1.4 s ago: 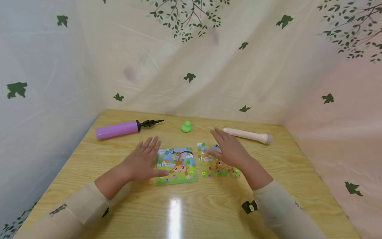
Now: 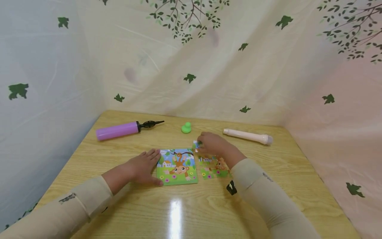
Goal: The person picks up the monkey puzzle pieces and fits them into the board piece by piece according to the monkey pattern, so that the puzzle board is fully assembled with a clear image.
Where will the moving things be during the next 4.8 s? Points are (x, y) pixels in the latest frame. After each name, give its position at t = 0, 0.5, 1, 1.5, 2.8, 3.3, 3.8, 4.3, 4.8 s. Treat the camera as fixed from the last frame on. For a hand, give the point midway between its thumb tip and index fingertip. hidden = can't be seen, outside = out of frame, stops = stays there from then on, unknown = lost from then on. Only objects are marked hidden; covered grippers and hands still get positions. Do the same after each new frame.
sky and leaf corner puzzle piece: (197, 145) (168, 155) stops
branch and monkey tail puzzle piece: hidden (218, 149) (218, 149) (218, 149) (217, 149) (216, 149) (216, 149) (201, 144) (181, 153)
right hand: (197, 147) (172, 156) (166, 157) (167, 158) (219, 148) (221, 151) (221, 151) (206, 149) (183, 153)

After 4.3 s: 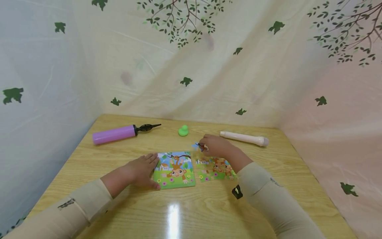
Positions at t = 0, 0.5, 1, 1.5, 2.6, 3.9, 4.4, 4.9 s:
branch and monkey tail puzzle piece: (198, 147) (178, 156) (173, 158) stops
sky and branch corner puzzle piece: (228, 151) (228, 151) (228, 151) (228, 151) (228, 151) (229, 150) (226, 148) (202, 147)
right hand: (203, 151) (180, 156) (177, 159) (174, 160) (173, 158) (229, 154) (226, 151) (201, 148)

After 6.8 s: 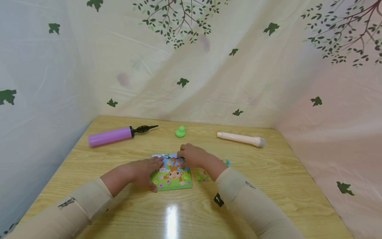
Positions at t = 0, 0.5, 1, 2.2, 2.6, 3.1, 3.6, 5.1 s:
white house puzzle piece: (199, 164) (199, 164) (199, 164) (185, 159) (168, 168) (161, 167) stops
right hand: (180, 163) (180, 160) (199, 159) (189, 161) (172, 169) (165, 171) stops

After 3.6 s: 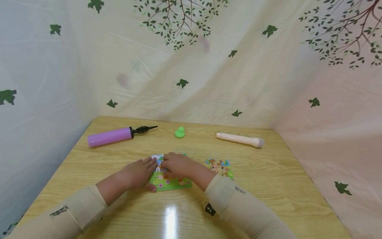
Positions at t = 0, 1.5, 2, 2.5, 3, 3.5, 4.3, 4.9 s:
monkey face puzzle piece: (212, 164) (212, 164) (212, 164) (212, 164) (212, 165) (212, 164) (208, 160) (186, 162)
right hand: (163, 172) (163, 171) (165, 169) (197, 154) (212, 163) (212, 163) (211, 162) (188, 161)

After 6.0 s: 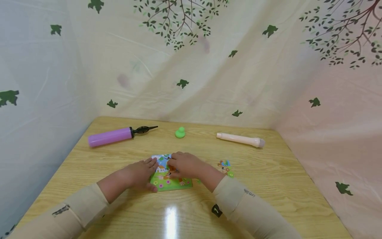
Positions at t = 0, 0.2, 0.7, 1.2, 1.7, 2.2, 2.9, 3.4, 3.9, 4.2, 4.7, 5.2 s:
monkey ear and tree puzzle piece: (224, 165) (224, 165) (224, 165) (224, 165) (224, 165) (224, 165) (224, 165) (225, 165) (225, 165) (223, 160) (201, 157) (181, 168)
right hand: (170, 172) (170, 172) (171, 173) (172, 175) (170, 173) (173, 169) (209, 152) (227, 162) (227, 166) (226, 162) (204, 158) (186, 168)

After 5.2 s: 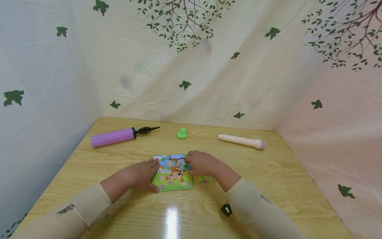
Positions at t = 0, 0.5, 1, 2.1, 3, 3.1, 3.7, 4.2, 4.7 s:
grass and flowers corner puzzle piece: (203, 180) (203, 180) (203, 180) (203, 180) (203, 179) (203, 179) (188, 175) (162, 180) (160, 182)
right hand: (188, 168) (183, 170) (181, 173) (181, 173) (206, 180) (205, 180) (193, 176) (170, 180) (165, 183)

